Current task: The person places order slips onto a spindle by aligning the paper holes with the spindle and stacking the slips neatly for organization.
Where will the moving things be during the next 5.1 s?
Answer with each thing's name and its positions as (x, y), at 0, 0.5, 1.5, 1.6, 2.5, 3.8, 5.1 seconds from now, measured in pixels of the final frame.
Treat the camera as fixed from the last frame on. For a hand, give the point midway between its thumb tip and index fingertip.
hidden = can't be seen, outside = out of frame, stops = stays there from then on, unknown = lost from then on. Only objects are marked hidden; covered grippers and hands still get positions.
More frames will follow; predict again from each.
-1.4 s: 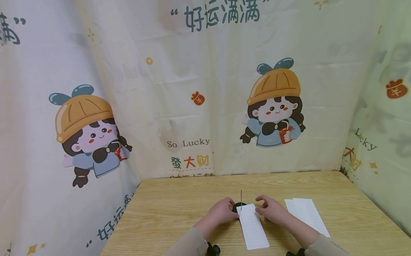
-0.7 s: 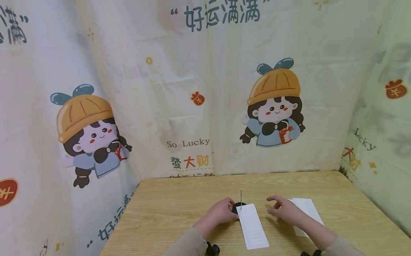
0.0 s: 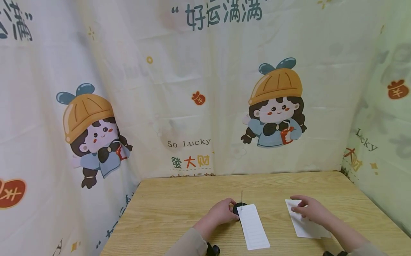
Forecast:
white lined order slip: (313, 225) (313, 225) (312, 218) (312, 218) (311, 217) (310, 212) (293, 208)
right hand: (293, 206) (304, 206) (312, 206) (312, 206) (310, 208) (315, 198) (298, 191)

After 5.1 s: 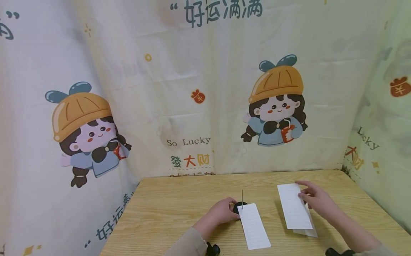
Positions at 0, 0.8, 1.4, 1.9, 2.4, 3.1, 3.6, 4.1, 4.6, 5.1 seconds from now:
white lined order slip: (295, 206) (282, 205) (273, 204) (268, 204) (267, 206) (266, 207) (264, 207) (260, 208) (256, 209) (255, 209)
left hand: (239, 213) (238, 214) (238, 214) (239, 214) (238, 209) (238, 203) (240, 199) (241, 195) stops
right hand: (299, 190) (287, 190) (277, 187) (273, 187) (272, 188) (269, 189) (267, 188) (263, 190) (258, 190) (256, 190)

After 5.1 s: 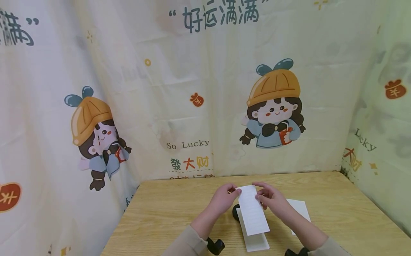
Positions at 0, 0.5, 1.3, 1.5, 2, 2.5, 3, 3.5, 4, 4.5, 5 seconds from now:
white lined order slip: (253, 210) (253, 210) (252, 211) (252, 211) (252, 211) (251, 212) (252, 212) (253, 215) (253, 217) (254, 219) (253, 221)
left hand: (241, 194) (242, 193) (241, 194) (240, 195) (240, 195) (240, 196) (241, 196) (240, 200) (239, 202) (240, 204) (239, 206)
right hand: (255, 191) (254, 192) (254, 192) (254, 193) (254, 193) (254, 193) (254, 194) (254, 198) (253, 200) (253, 202) (253, 204)

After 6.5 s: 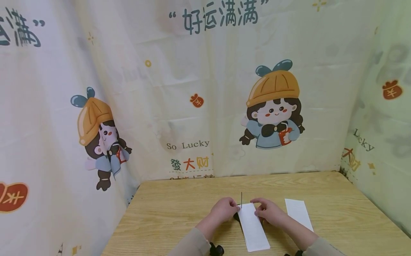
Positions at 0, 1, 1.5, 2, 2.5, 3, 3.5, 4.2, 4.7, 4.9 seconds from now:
right hand: (253, 211) (255, 213) (255, 213) (258, 212) (269, 210) (287, 207) (301, 205) (304, 208) (305, 209) (306, 210)

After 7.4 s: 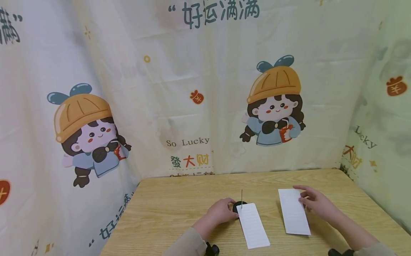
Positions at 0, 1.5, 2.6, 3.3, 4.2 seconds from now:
white lined order slip: (293, 211) (271, 207) (259, 207) (255, 208) (253, 209)
left hand: (237, 212) (238, 213) (237, 211) (236, 200) (242, 192)
right hand: (297, 195) (272, 188) (260, 187) (256, 188) (255, 189)

